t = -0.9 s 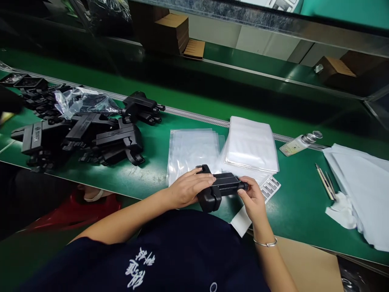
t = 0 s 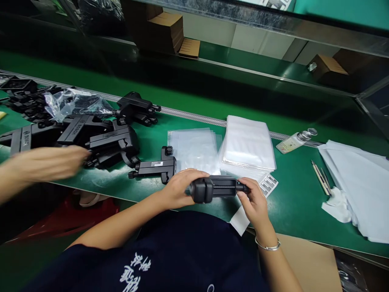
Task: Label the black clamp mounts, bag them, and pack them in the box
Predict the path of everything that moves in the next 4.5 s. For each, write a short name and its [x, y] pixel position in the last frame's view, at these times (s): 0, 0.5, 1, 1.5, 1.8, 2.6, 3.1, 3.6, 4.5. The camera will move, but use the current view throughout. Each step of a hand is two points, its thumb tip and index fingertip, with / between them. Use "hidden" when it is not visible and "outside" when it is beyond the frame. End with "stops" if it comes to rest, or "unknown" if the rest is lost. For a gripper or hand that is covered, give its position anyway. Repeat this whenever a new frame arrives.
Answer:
black clamp mount: [216, 188] [213, 185] [210, 182] [214, 178] [211, 176] [196, 160] [221, 179] [227, 192] [219, 186]
left hand: [203, 196]/[205, 176] [205, 188]/[199, 167] [198, 174]/[198, 162] [198, 164]/[203, 162] [198, 167]/[201, 160] [181, 146]/[189, 153] [207, 170]/[211, 154] [223, 170]/[227, 160] [203, 168]/[210, 176]
right hand: [239, 192]/[238, 181] [244, 182]/[235, 184] [243, 185]/[237, 178] [237, 180]/[235, 175] [236, 178]/[232, 174] [215, 197]/[209, 181] [238, 178]/[235, 168] [245, 182]/[233, 175] [239, 186]/[235, 183]

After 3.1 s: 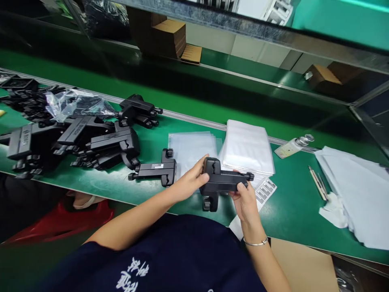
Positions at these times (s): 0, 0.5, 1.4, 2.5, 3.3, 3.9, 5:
black clamp mount: [222, 182] [227, 196] [220, 189] [217, 180] [223, 181] [214, 178] [210, 184]
white strip of barcode labels: [260, 199] [260, 199] [260, 199] [251, 209] [262, 215] [255, 213] [268, 204]
small barcode sticker: hidden hidden hidden hidden hidden [264, 186] [215, 187]
left hand: [209, 173]/[212, 158] [225, 173]/[228, 164] [204, 171]/[211, 180] [213, 171]/[210, 158] [276, 213]/[274, 198] [205, 170]/[207, 159] [208, 190]/[214, 175]
right hand: [238, 182]/[235, 171] [244, 186]/[232, 179] [239, 190]/[235, 187] [269, 195]/[268, 203] [287, 221]/[290, 219] [257, 197]/[262, 188] [220, 182]/[221, 189]

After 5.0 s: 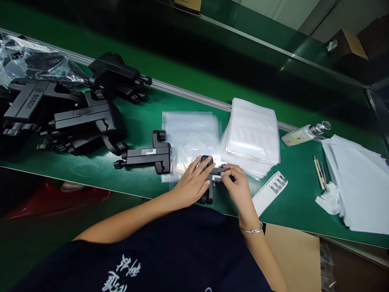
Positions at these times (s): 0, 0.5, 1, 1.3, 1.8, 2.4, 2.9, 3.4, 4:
black clamp mount: [211, 176] [212, 175] [217, 177] [220, 178] [227, 176] [257, 175] [270, 198] [286, 226] [273, 232]
clear plastic bag: hidden hidden hidden hidden [196, 150] [199, 173] [201, 183] [211, 175] [210, 188]
small barcode sticker: [216, 178] [217, 178] [219, 178] [220, 183] [224, 183] hidden hidden hidden [252, 234]
left hand: [208, 180]/[216, 165] [208, 185]/[217, 175] [209, 190]/[214, 186] [219, 189]/[221, 186] [195, 160]/[201, 154] [201, 207]/[216, 195] [187, 206]/[197, 205] [213, 191]/[204, 195] [213, 213]/[212, 209]
right hand: [222, 173]/[223, 180] [221, 173]/[221, 180] [230, 184]/[227, 169] [230, 183]/[226, 169] [235, 188]/[239, 175] [266, 182]/[256, 172] [275, 193]/[264, 183] [289, 216]/[277, 204] [293, 235]/[287, 222]

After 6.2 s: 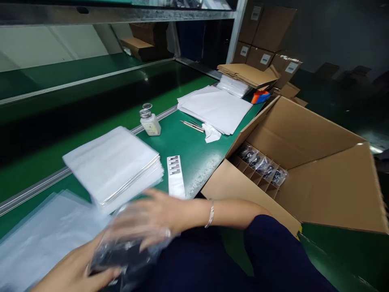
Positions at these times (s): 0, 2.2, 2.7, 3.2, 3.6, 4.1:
black clamp mount: outside outside outside outside [77, 255] [114, 239]
left hand: [133, 242]/[130, 204] outside/[175, 284] outside outside outside/[32, 259] [48, 282]/[49, 245]

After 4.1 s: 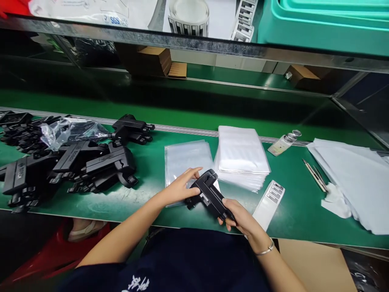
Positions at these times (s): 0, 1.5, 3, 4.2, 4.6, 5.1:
black clamp mount: [208, 195] [206, 192] [205, 193] [209, 188] [201, 184] [215, 189]
left hand: [202, 192]/[206, 172] [193, 180]/[195, 174] [195, 196]/[192, 177] [196, 180]/[197, 171] [187, 168]/[193, 170] [199, 177]/[203, 167]
right hand: [221, 198]/[217, 212] [233, 198]/[231, 188] [240, 189]/[230, 190] [234, 189]/[231, 192] [228, 196]/[224, 186] [233, 192]/[232, 178]

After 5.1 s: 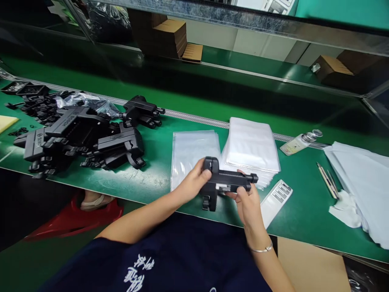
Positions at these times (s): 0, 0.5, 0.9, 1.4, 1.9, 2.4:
black clamp mount: [224, 182] [225, 198] [229, 189] [221, 190] [209, 191] [215, 194]
left hand: [208, 168]/[212, 158] [220, 170]/[227, 169] [214, 203]/[221, 164] [201, 179]/[212, 176] [205, 169]/[209, 181] [215, 169]/[217, 166]
right hand: [240, 188]/[240, 174] [236, 184]/[220, 185] [247, 194]/[242, 181] [247, 196]/[240, 187] [220, 202]/[228, 190] [246, 199]/[225, 189]

